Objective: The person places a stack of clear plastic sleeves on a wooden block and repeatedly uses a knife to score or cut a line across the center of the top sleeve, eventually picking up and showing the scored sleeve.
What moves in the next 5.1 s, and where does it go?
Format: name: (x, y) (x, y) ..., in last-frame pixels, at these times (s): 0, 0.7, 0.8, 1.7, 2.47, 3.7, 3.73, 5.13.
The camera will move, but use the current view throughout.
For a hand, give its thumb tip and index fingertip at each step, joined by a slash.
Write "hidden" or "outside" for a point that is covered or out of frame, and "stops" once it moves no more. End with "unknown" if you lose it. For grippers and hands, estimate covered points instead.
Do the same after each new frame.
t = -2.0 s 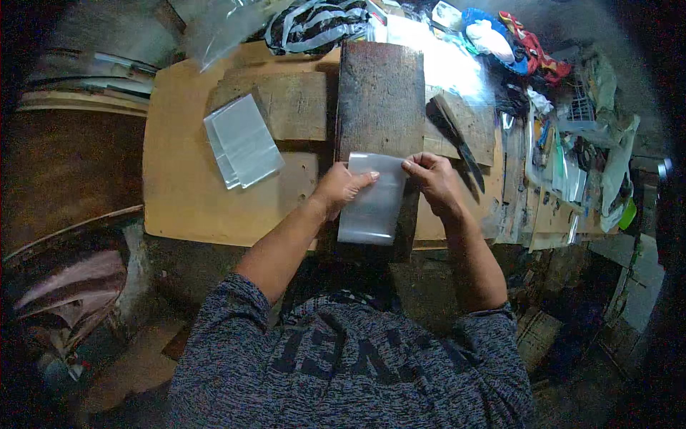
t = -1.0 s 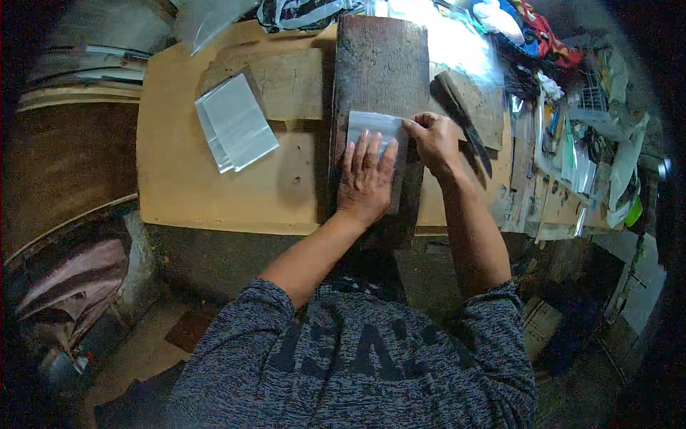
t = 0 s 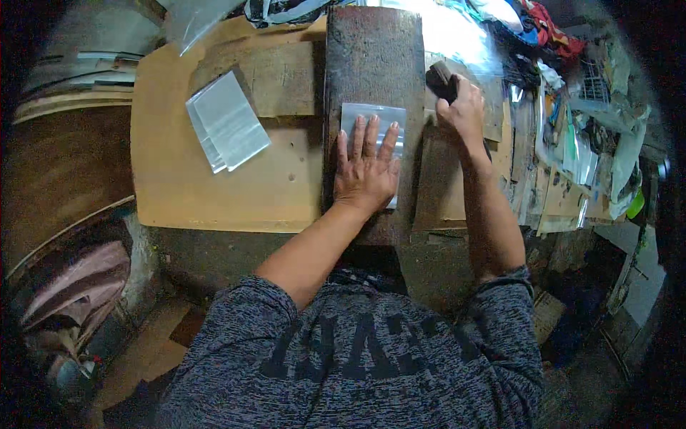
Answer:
dark-bladed knife: (454, 99) (461, 118) (440, 118) (386, 111) (356, 116) (409, 113) (404, 112) (352, 125)
left hand: (396, 161)/(394, 126) (396, 163)/(395, 127) (396, 162)/(395, 126) (395, 163)/(395, 133) (395, 167)/(392, 145) (398, 164)/(398, 133) (398, 164)/(397, 133) (397, 167)/(392, 149)
right hand: (445, 93)/(455, 74) (572, 185)/(525, 101) (566, 210)/(510, 114) (491, 149)/(413, 95) (478, 161)/(391, 98) (537, 188)/(464, 113) (532, 180)/(458, 110) (470, 182)/(395, 117)

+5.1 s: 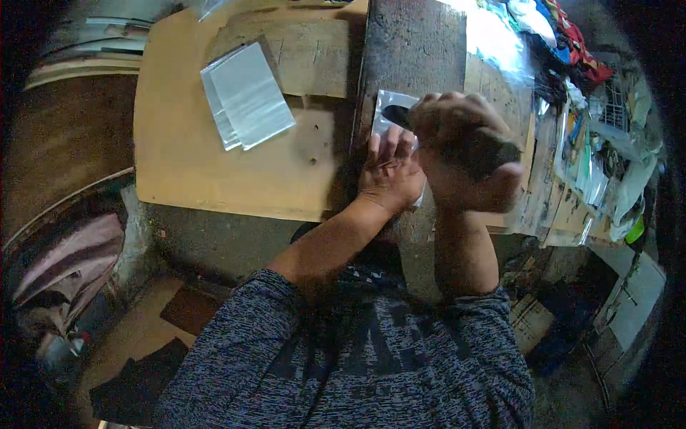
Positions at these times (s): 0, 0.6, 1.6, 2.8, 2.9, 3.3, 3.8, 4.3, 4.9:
dark-bladed knife: (408, 119) (447, 129) (460, 145) (460, 152) (457, 145) (477, 157) (424, 160) (430, 150) (469, 162)
left hand: (422, 164)/(419, 145) (421, 162)/(426, 135) (412, 183)/(421, 157) (413, 183)/(422, 155) (413, 181)/(422, 153) (411, 182)/(424, 154) (412, 184)/(413, 164) (414, 183)/(418, 156) (413, 183)/(422, 154)
right hand: (524, 199)/(455, 118) (574, 203)/(510, 132) (562, 214)/(493, 135) (559, 229)/(499, 148) (561, 216)/(499, 144) (567, 218)/(516, 148) (544, 272)/(465, 168) (540, 212)/(469, 141) (561, 231)/(506, 159)

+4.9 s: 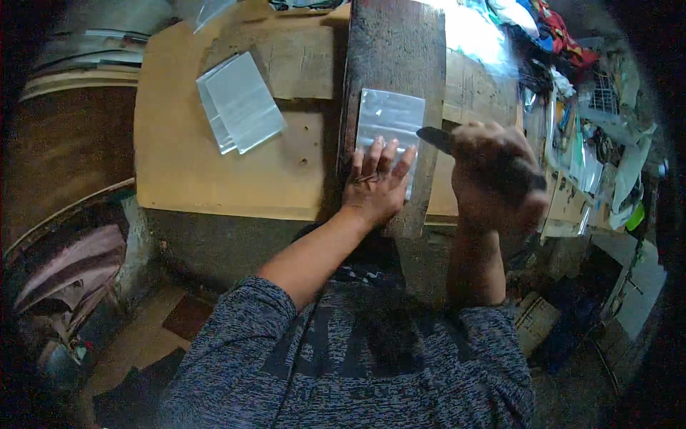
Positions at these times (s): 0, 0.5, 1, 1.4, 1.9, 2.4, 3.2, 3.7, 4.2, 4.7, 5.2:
dark-bladed knife: (449, 143) (445, 143) (382, 149) (408, 148) (439, 154) (447, 162) (397, 173) (424, 164) (447, 174) (441, 175) (374, 179)
left hand: (405, 176)/(412, 148) (396, 188)/(410, 164) (402, 194)/(406, 170) (403, 192)/(410, 164) (399, 187)/(411, 162) (398, 196)/(410, 172) (399, 197)/(408, 177) (400, 197)/(410, 171) (395, 193)/(410, 170) (392, 220)/(401, 187) (397, 221)/(400, 187)
right hand: (549, 203)/(487, 138) (538, 207)/(479, 141) (491, 224)/(429, 136) (517, 232)/(462, 153) (533, 225)/(480, 157) (533, 223)/(484, 159) (509, 238)/(447, 164) (521, 229)/(472, 169) (534, 236)/(484, 172) (520, 241)/(474, 175) (492, 264)/(439, 180)

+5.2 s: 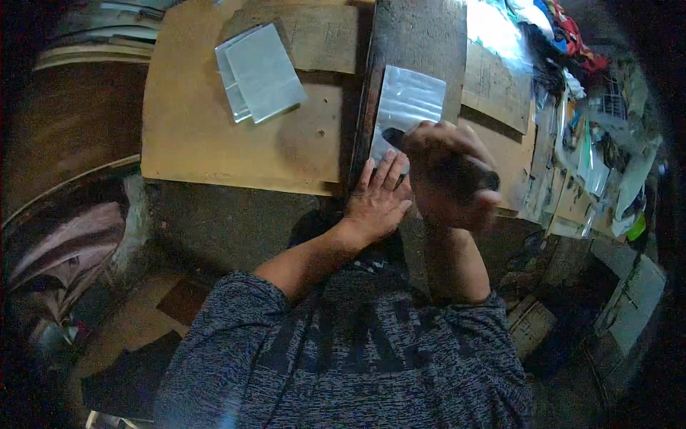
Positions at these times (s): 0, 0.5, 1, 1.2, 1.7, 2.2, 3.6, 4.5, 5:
dark-bladed knife: (403, 140) (444, 155) (470, 160) (465, 158) (398, 153) (432, 160) (422, 173) (445, 174) (460, 178)
right hand: (518, 231)/(466, 146) (540, 216)/(491, 151) (546, 219)/(503, 153) (549, 218)/(503, 161) (506, 235)/(444, 154) (521, 216)/(472, 153) (536, 280)/(465, 188) (532, 231)/(486, 170) (534, 237)/(496, 175)

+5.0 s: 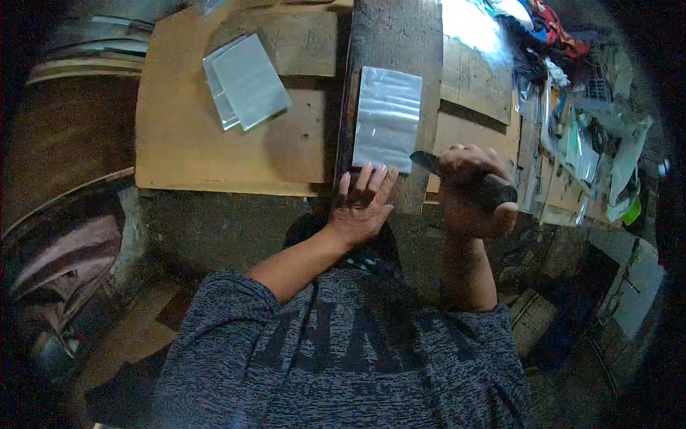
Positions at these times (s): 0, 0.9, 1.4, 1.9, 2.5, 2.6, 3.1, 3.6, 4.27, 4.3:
dark-bladed knife: (437, 165) (376, 163) (404, 166) (435, 170) (430, 176) (428, 176) (378, 179) (384, 171) (427, 183) (423, 181)
left hand: (388, 207)/(394, 173) (392, 210)/(390, 182) (389, 208)/(392, 175) (388, 209)/(393, 176) (373, 160)/(387, 125) (369, 142)/(386, 105) stops
right hand: (517, 218)/(474, 160) (477, 211)/(415, 154) (505, 227)/(442, 163) (522, 237)/(472, 178) (504, 232)/(457, 176) (506, 233)/(455, 178) (486, 262)/(413, 187) (493, 250)/(420, 175) (519, 270)/(464, 200) (520, 260)/(466, 195)

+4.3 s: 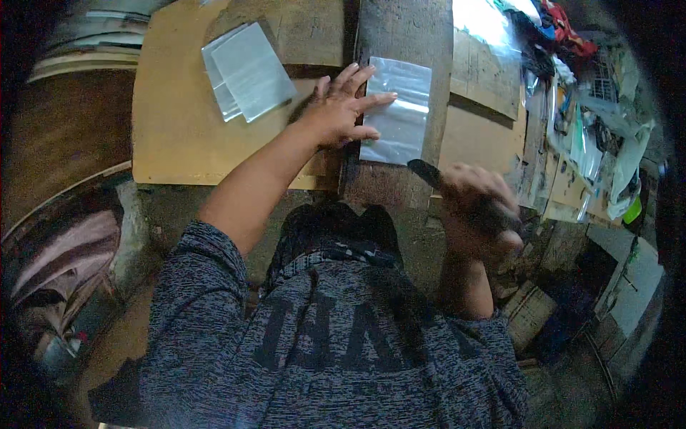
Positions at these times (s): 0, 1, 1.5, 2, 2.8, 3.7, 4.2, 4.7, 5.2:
dark-bladed knife: (437, 179) (455, 190) (483, 192) (444, 174) (400, 94) (383, 91) (456, 152) (452, 176) (465, 161)
right hand: (532, 262)/(480, 194) (534, 276)/(500, 213) (555, 266)/(523, 215) (544, 262)/(489, 203) (534, 189)/(458, 99) (519, 155)/(424, 87) (554, 247)/(508, 170) (535, 275)/(492, 206) (547, 255)/(504, 190)

